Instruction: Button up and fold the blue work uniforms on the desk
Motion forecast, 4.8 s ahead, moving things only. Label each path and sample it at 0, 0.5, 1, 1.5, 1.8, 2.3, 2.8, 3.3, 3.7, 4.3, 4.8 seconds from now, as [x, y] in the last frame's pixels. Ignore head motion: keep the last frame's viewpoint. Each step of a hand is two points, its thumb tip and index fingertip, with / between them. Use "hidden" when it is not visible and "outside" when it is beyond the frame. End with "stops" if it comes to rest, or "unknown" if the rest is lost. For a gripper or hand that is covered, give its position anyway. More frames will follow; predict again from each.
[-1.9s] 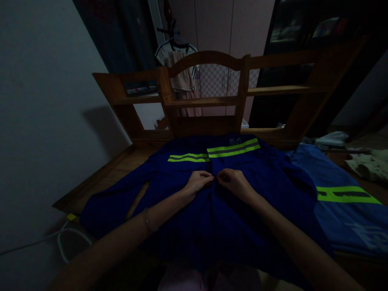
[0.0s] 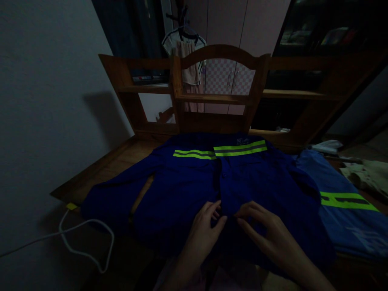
left hand: [224, 216]/[224, 201] [221, 215]/[230, 206] [221, 215]/[228, 207] [220, 215]/[225, 214] [223, 214]/[229, 211] [226, 213]/[230, 212] [227, 211]/[231, 210] [226, 210]/[230, 209] [229, 210]/[229, 208] [226, 209]/[224, 205] [228, 212]/[225, 207]
right hand: [244, 220]/[237, 219] [238, 228]/[230, 216] [237, 221]/[232, 218] [232, 219]/[234, 218] [233, 216]/[234, 216] [233, 216]/[234, 215] [238, 219]/[235, 212] [236, 216]/[233, 214] [234, 216]/[232, 216] stops

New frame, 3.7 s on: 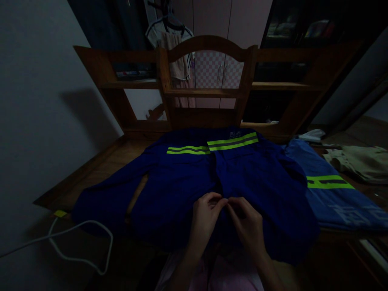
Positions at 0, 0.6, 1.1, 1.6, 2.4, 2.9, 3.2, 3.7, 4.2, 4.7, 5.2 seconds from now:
dark blue work jacket with reflective stripes: [219, 186] [217, 185] [217, 185] [217, 185] [217, 186] [217, 188] [216, 185] [214, 181] [212, 171] [215, 178] [215, 178]
left hand: [225, 200]/[225, 198] [222, 200]/[220, 196] [224, 202]/[221, 198] [222, 203]/[220, 198] [220, 203]/[219, 196] [189, 190]/[185, 181] unknown
right hand: [230, 205]/[228, 205] [229, 206]/[227, 205] [228, 203]/[227, 205] [229, 204]/[227, 205] [226, 197]/[227, 201] [266, 185]/[268, 173] unknown

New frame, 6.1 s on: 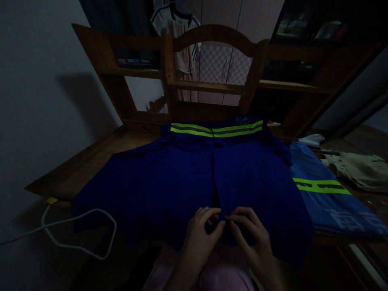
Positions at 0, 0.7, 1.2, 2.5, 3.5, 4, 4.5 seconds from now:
left hand: [221, 222]/[225, 214] [212, 219]/[220, 211] [217, 214]/[219, 216] [219, 211]/[222, 210] [222, 217]/[217, 209] [219, 217]/[220, 207] [158, 175]/[147, 166]
right hand: [234, 226]/[229, 221] [237, 215]/[234, 203] [240, 216]/[233, 207] [228, 215]/[228, 216] [228, 216]/[227, 217] [227, 215]/[224, 222] unknown

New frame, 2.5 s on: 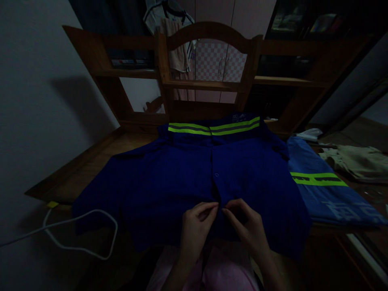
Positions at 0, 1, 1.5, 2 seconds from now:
left hand: [217, 207]/[221, 205] [220, 212]/[216, 205] [218, 213]/[218, 203] [157, 175]/[146, 166]

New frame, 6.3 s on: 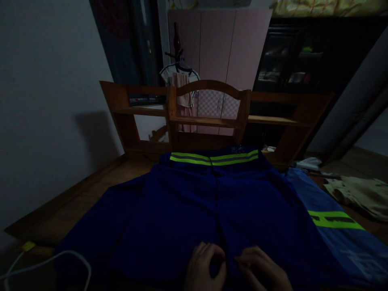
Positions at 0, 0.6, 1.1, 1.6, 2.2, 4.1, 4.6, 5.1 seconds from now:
dark blue work jacket with reflective stripes: [217, 209] [217, 207] [218, 210] [220, 212] [220, 213] hidden hidden [211, 222]
left hand: [217, 260]/[224, 263] [219, 261]/[228, 261] [224, 261]/[230, 259] [231, 262]/[230, 260] [234, 272]/[233, 262] unknown

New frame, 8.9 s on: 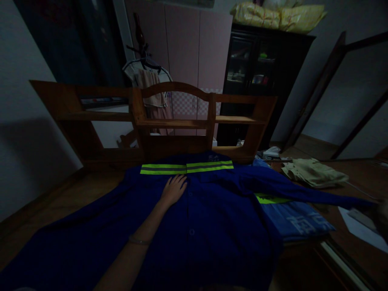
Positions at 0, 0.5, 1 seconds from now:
left hand: [187, 184]/[188, 178] [181, 178]/[183, 173] [119, 167]/[142, 170]

